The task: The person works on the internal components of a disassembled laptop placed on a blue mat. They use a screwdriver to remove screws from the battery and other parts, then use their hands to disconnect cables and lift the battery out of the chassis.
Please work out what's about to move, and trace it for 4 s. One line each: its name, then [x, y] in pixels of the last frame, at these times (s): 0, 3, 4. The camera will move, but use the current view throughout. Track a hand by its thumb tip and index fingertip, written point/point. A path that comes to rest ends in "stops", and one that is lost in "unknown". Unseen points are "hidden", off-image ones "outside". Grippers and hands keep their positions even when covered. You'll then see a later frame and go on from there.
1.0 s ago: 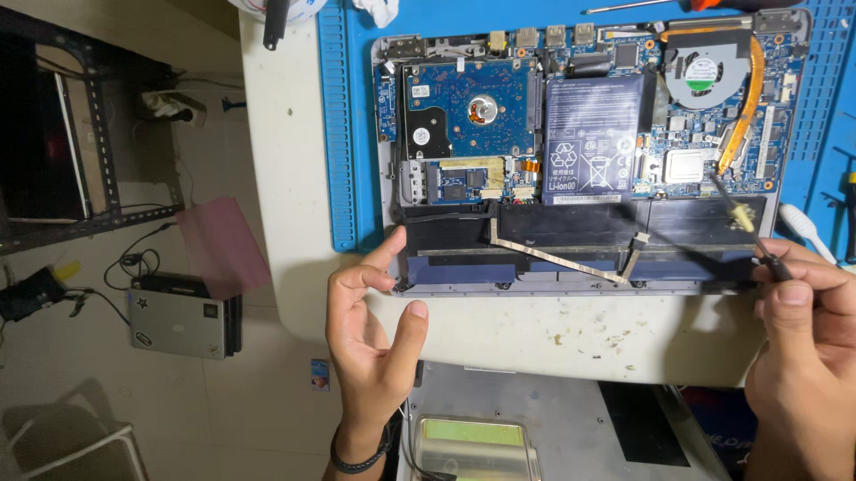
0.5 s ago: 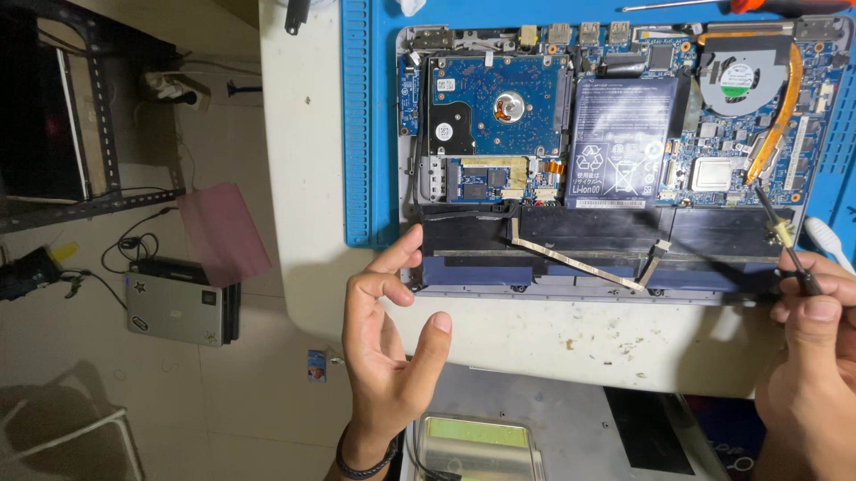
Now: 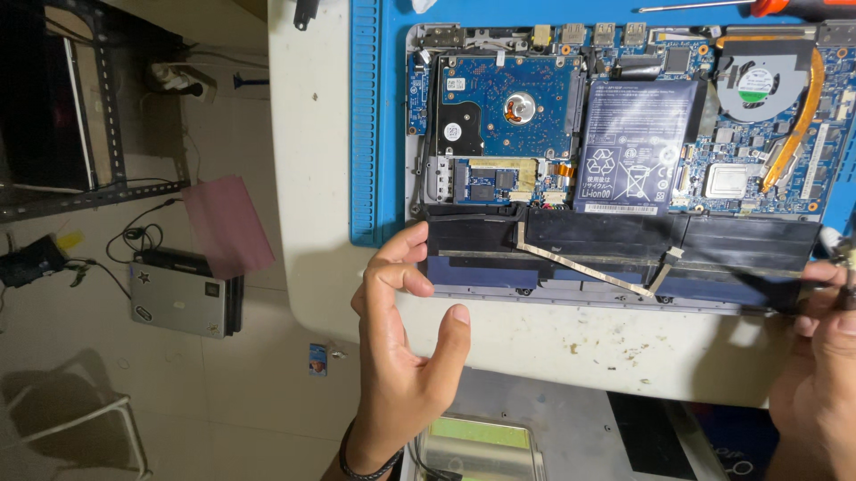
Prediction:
dark-handled screwdriver with taped shaft: [848, 274] [771, 229] outside
T-shaped black and blue laptop battery: [618, 230] [588, 208] [620, 228]
left hand: [455, 313]/[429, 303] [442, 306]/[437, 283] [470, 294]/[461, 272]
right hand: [840, 316]/[812, 276] [815, 261]/[827, 226] [843, 293]/[827, 286]

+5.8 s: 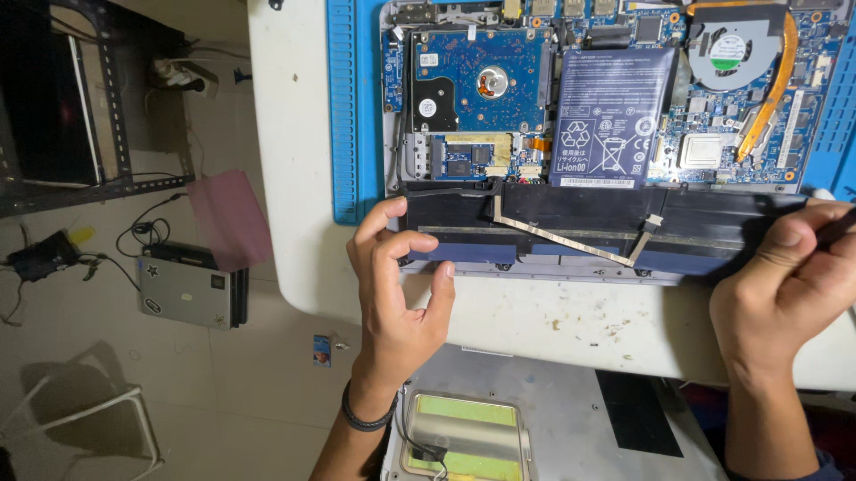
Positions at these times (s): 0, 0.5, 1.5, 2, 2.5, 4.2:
dark-handled screwdriver with taped shaft: [839, 228] [847, 218] outside outside outside [849, 250]
T-shaped black and blue laptop battery: [595, 204] [598, 203] [600, 205] [602, 205] [591, 202] [601, 238]
left hand: [443, 263]/[430, 248] [443, 261]/[432, 250] [446, 263]/[440, 257] [447, 261]/[444, 256] [611, 303]/[625, 288] [530, 294]/[480, 217]
right hand: [805, 219]/[791, 242] [807, 215]/[798, 215] [804, 220]/[796, 233] [818, 221]/[820, 236] [814, 211]/[804, 220] [805, 263]/[792, 271]

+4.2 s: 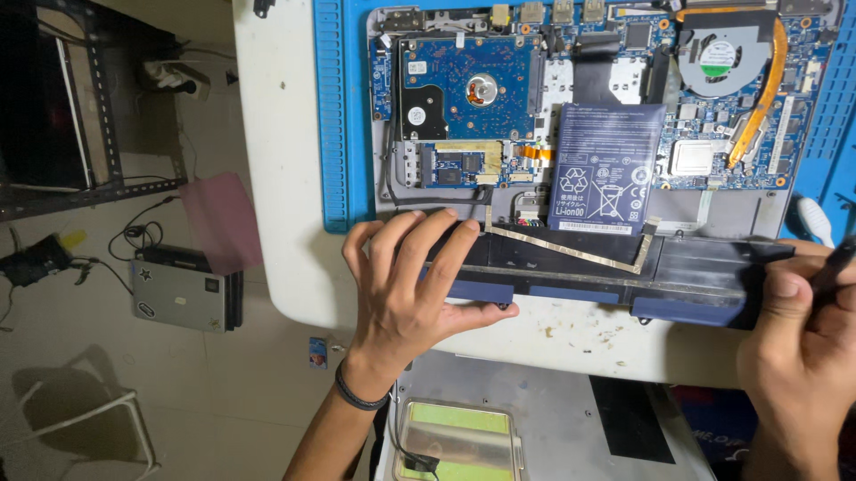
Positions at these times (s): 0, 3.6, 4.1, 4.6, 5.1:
dark-handled screwdriver with taped shaft: [837, 261] hidden [578, 189] [597, 189] [671, 196]
left hand: [521, 307]/[471, 229] [519, 316]/[450, 241] [517, 313]/[451, 243] [505, 323]/[452, 242] [493, 327]/[445, 247]

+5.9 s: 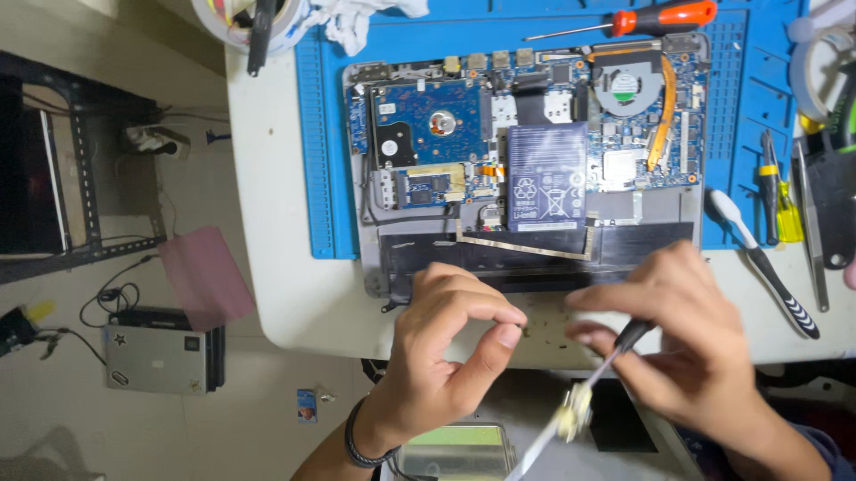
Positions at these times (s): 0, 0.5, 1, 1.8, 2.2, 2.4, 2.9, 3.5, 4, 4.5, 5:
dark-handled screwdriver with taped shaft: [593, 378] [589, 404] [743, 101] [703, 232] [674, 242] [705, 224] [666, 203] [676, 198] [711, 188] [714, 176] [687, 184]
T-shaped black and blue laptop battery: [546, 243] [546, 243] [546, 243] [546, 243] [543, 244] [544, 234] [543, 216] stops
left hand: [509, 324]/[510, 325] [602, 332]/[590, 341] [500, 313]/[503, 299] [421, 306]/[384, 254] [418, 299]/[386, 258] [416, 295]/[386, 262] [415, 281]/[388, 252] [422, 284]/[388, 250] [412, 281]/[381, 249] [400, 288]/[372, 249] [406, 288]/[380, 256]
right hand: [577, 330]/[582, 297] [625, 335]/[615, 315] [787, 124]/[783, 109] [719, 270]/[715, 245] [700, 279]/[701, 248] [703, 265]/[706, 234] [678, 244]/[694, 214] [681, 241]/[706, 214] [694, 243]/[721, 204] [697, 238]/[713, 202] [688, 239]/[701, 201]

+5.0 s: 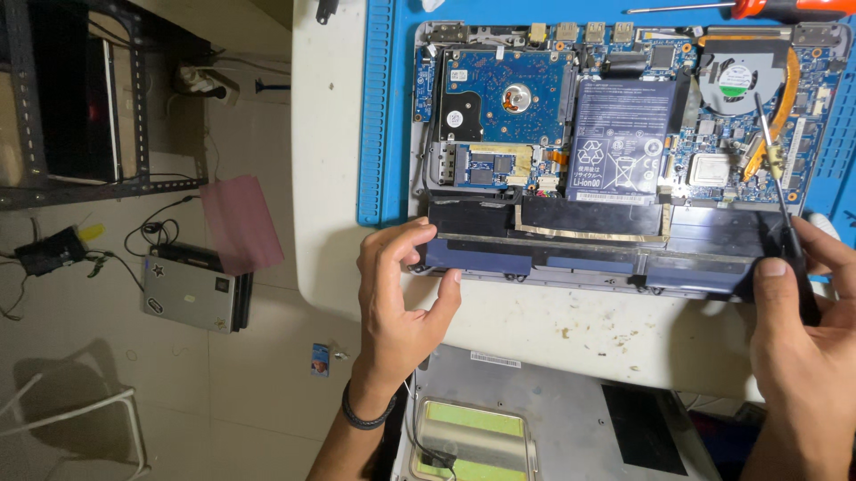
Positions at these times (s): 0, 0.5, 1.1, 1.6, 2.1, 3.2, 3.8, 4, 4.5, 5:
dark-handled screwdriver with taped shaft: [782, 200] [761, 205] outside [683, 345] [687, 316] [668, 315] stops
left hand: [452, 270]/[432, 234] [455, 271]/[434, 233] [459, 267]/[438, 229] [461, 269]/[438, 228] [463, 270]/[434, 224] [460, 273]/[430, 227] [449, 277]/[412, 244] [448, 274]/[412, 240] [444, 190]/[454, 174] [446, 177]/[456, 164]
right hand: [772, 262]/[795, 221] [769, 261]/[793, 226] outside [787, 371]/[747, 353] [758, 317]/[758, 310] [689, 295]/[784, 234] [679, 303]/[763, 235] [667, 293]/[736, 232] [558, 234]/[560, 195] [555, 209]/[554, 168]

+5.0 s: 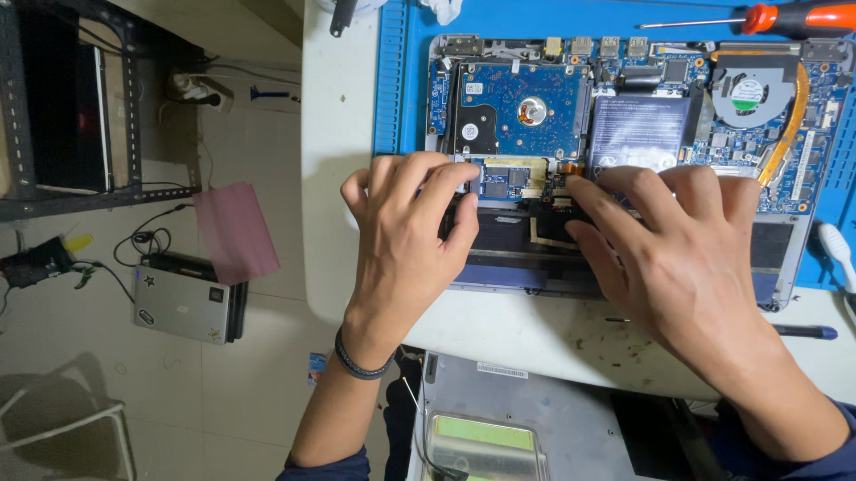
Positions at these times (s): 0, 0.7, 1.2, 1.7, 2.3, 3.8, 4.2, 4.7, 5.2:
T-shaped black and blue laptop battery: [623, 218] [629, 226] [629, 232] [640, 228] [633, 229] [632, 225] stops
left hand: [465, 191]/[476, 178] [461, 225]/[466, 200] [461, 290]/[443, 246] [468, 282]/[451, 244] [464, 285]/[443, 248] [474, 277]/[452, 256] [474, 279]/[453, 259] [470, 208]/[480, 180] [471, 182]/[487, 162]
right hand: [573, 222]/[573, 181] [581, 274]/[588, 238] [669, 310]/[767, 237] [670, 293]/[750, 239] [657, 276]/[665, 250] [592, 268]/[604, 209] [568, 257]/[589, 196] [557, 262]/[570, 198] [559, 268]/[570, 215]

